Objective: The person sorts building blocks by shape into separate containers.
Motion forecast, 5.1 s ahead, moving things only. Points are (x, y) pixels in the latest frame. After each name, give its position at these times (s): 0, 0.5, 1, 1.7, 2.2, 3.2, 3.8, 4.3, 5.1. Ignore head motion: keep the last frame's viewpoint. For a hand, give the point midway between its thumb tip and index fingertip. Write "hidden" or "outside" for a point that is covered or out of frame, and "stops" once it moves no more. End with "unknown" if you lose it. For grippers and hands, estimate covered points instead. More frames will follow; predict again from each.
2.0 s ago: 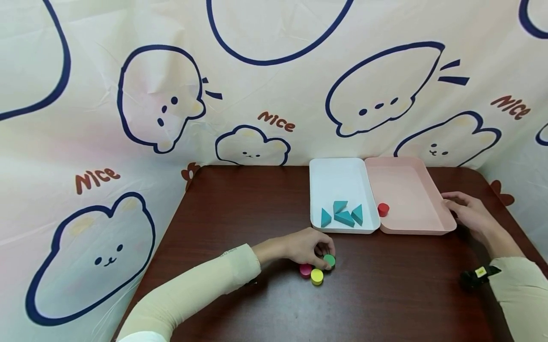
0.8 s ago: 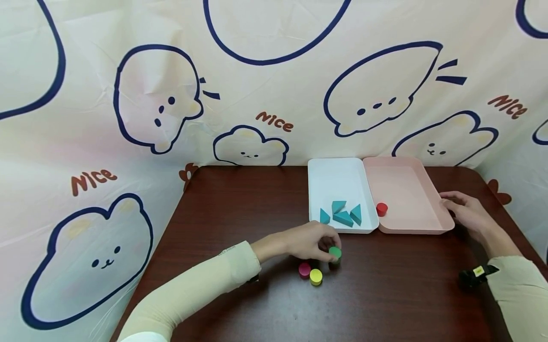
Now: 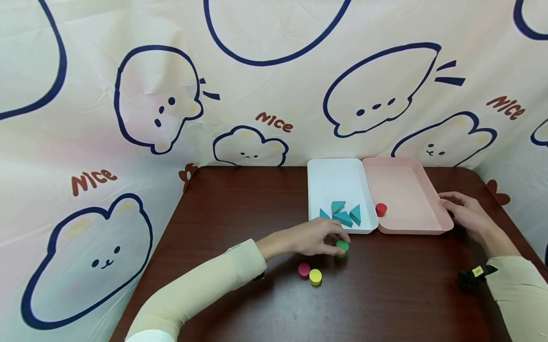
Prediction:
green cylinder block: (342, 247) (345, 243) (352, 232) (367, 218) (377, 208) (390, 212) (391, 219) (390, 219) (392, 213)
left hand: (341, 250) (343, 245) (349, 234) (365, 220) (375, 211) (388, 214) (388, 221) (388, 220) (378, 218)

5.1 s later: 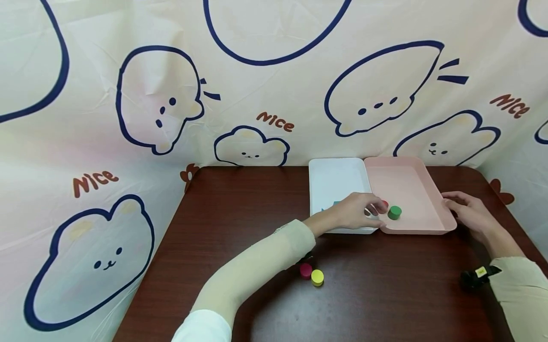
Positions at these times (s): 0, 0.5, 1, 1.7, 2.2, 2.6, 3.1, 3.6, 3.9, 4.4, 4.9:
left hand: (380, 218) (361, 221) (350, 228) (329, 236) (313, 244) (307, 252) (303, 263) (301, 270) stops

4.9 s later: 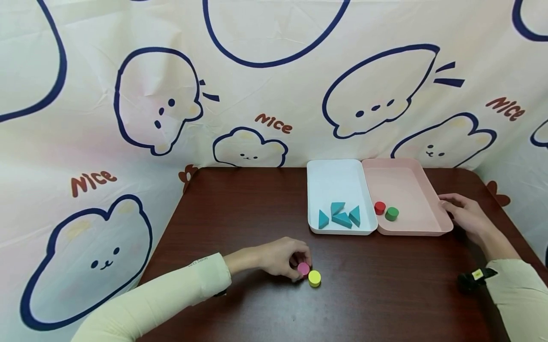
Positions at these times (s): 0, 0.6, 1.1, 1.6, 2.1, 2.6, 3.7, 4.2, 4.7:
magenta cylinder block: (303, 270) (304, 269) (308, 257) (317, 245) (332, 232) (345, 222) (370, 203) (376, 204) (385, 206)
left hand: (299, 272) (300, 272) (304, 259) (315, 247) (331, 233) (344, 224) (368, 204) (375, 205) (385, 207)

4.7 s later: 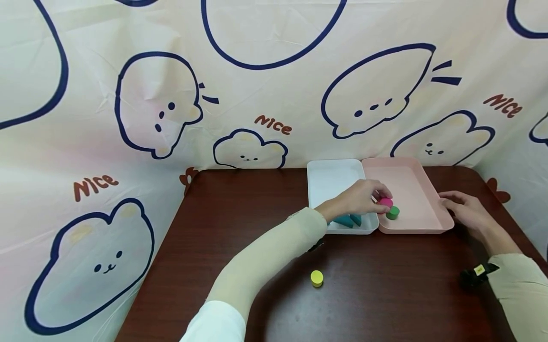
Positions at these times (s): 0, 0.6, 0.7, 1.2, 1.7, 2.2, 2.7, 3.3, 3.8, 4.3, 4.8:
magenta cylinder block: (385, 204) (387, 213) (388, 215) (387, 218) (396, 221) stops
left hand: (385, 205) (386, 216) (386, 217) (385, 220) (388, 220) (378, 215) (362, 218) (351, 225) (341, 233) (329, 239) (321, 253)

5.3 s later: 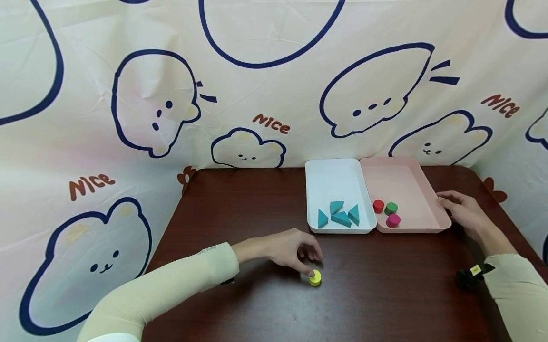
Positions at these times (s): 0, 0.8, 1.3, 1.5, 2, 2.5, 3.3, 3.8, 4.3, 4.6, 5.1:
yellow cylinder block: (315, 277) (315, 278) (316, 275) (320, 269) (331, 254) (340, 241) (355, 222) (364, 214) (375, 209) (377, 208) (380, 209)
left hand: (311, 267) (310, 278) (311, 276) (314, 271) (326, 257) (336, 244) (351, 225) (360, 215) (372, 211) (374, 210) (376, 211)

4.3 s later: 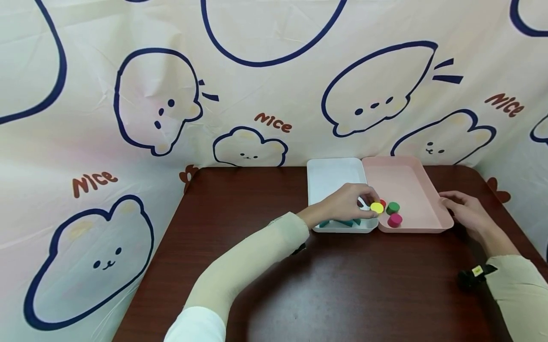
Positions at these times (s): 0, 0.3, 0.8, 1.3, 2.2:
yellow cylinder block: (377, 208) (378, 207) (382, 208) (384, 211) (387, 222)

